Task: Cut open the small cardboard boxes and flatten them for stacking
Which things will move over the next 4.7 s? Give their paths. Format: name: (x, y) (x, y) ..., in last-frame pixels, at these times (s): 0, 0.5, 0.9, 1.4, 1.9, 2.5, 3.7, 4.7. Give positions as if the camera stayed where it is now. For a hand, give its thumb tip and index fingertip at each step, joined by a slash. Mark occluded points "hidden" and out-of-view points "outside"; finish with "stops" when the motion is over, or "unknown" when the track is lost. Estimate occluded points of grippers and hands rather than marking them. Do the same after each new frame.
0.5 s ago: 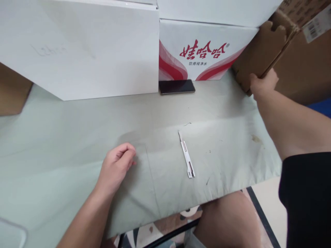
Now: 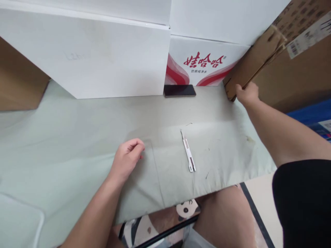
flattened brown cardboard box: (260, 78) (259, 97) stops
small taped brown cardboard box: (20, 79) (20, 79) (20, 79) (20, 79) (4, 69) (134, 155) (141, 158) (132, 124)
left hand: (143, 146)/(141, 154) (139, 144)/(138, 150) (94, 153)/(94, 159) (33, 155)/(40, 164) (17, 155)/(15, 168) outside (28, 161)/(56, 119) unknown

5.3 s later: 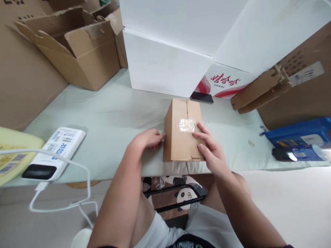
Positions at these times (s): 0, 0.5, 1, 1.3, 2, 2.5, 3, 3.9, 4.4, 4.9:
small taped brown cardboard box: (185, 131) (187, 131) (188, 132) (191, 132) (187, 133) (187, 133) (187, 133) (187, 133) (187, 133) (192, 131)
white utility knife: (171, 141) (171, 141) (222, 139) hidden (211, 140) (212, 142) (213, 142) (212, 143) (215, 148) (249, 174)
left hand: (170, 129)/(162, 142) (180, 126)/(185, 119) (181, 126)/(187, 120) (183, 126)/(188, 120) (184, 127)/(188, 120) (183, 127)/(188, 120) (183, 127)/(187, 121) stops
right hand: (200, 144)/(193, 135) (213, 132)/(211, 125) (224, 143)/(219, 133) (244, 129)/(247, 130) (201, 132)/(197, 126) (200, 134)/(196, 129) (199, 134)/(195, 130) (199, 136)/(194, 132) (202, 141)/(196, 137) (225, 159)/(216, 153)

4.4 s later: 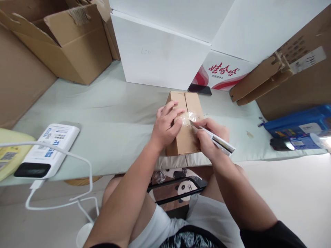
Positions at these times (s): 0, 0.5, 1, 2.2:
small taped brown cardboard box: (185, 125) (188, 123) (195, 116) (203, 113)
white utility knife: (213, 138) (245, 162) (207, 116) (223, 109)
left hand: (180, 119)/(185, 113) (178, 117)/(184, 111) (187, 109)/(189, 106) (188, 108)/(190, 94)
right hand: (200, 132)/(193, 129) (223, 148)/(214, 144) (203, 121)/(205, 111) (212, 130)/(216, 113)

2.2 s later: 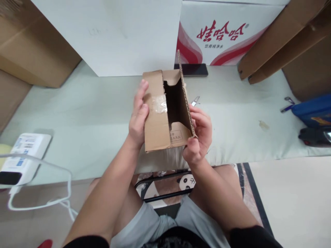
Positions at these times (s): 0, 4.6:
left hand: (146, 106)/(149, 84) (87, 102)/(108, 104)
right hand: (180, 135)/(186, 109) (182, 132)/(179, 129)

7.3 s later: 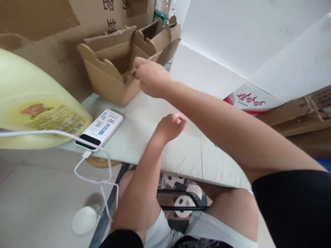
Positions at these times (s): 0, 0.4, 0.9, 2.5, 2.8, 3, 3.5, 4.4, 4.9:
small taped brown cardboard box: (118, 65) (216, 131) (232, 135) (243, 121) (235, 130) (231, 130) (237, 131) (229, 134) (229, 135)
white utility knife: (234, 133) (234, 133) (234, 133) (234, 133) (234, 133) (234, 133) (223, 136) (262, 148) (253, 145)
left hand: (187, 122)/(184, 126) (249, 151)/(222, 143) (223, 124)/(214, 98) (202, 122)/(193, 134) unknown
right hand: (145, 81)/(140, 84) (239, 154)/(250, 158) (254, 159)/(253, 151) (250, 155)/(238, 133) (245, 148)/(234, 138) (238, 145)/(231, 138) (218, 141)/(216, 139) (249, 139)/(242, 134) (242, 139)/(235, 133)

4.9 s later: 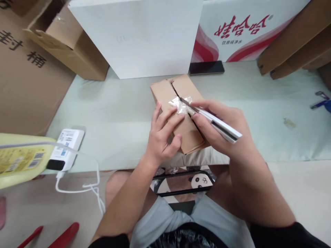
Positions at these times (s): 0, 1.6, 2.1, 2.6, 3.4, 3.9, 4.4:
small taped brown cardboard box: (181, 114) (182, 111) (152, 98) (154, 98) (166, 103) (169, 103) (154, 106)
white utility knife: (212, 120) (242, 136) (197, 114) (197, 114) hidden hidden hidden
left hand: (180, 135)/(186, 116) (173, 130)/(180, 113) (111, 106)/(129, 105) unknown
right hand: (193, 115)/(188, 108) (216, 124)/(211, 126) (207, 114)/(200, 102) (187, 125)/(190, 96) (193, 122)/(206, 88) (209, 109)/(202, 106) (199, 122)/(210, 86)

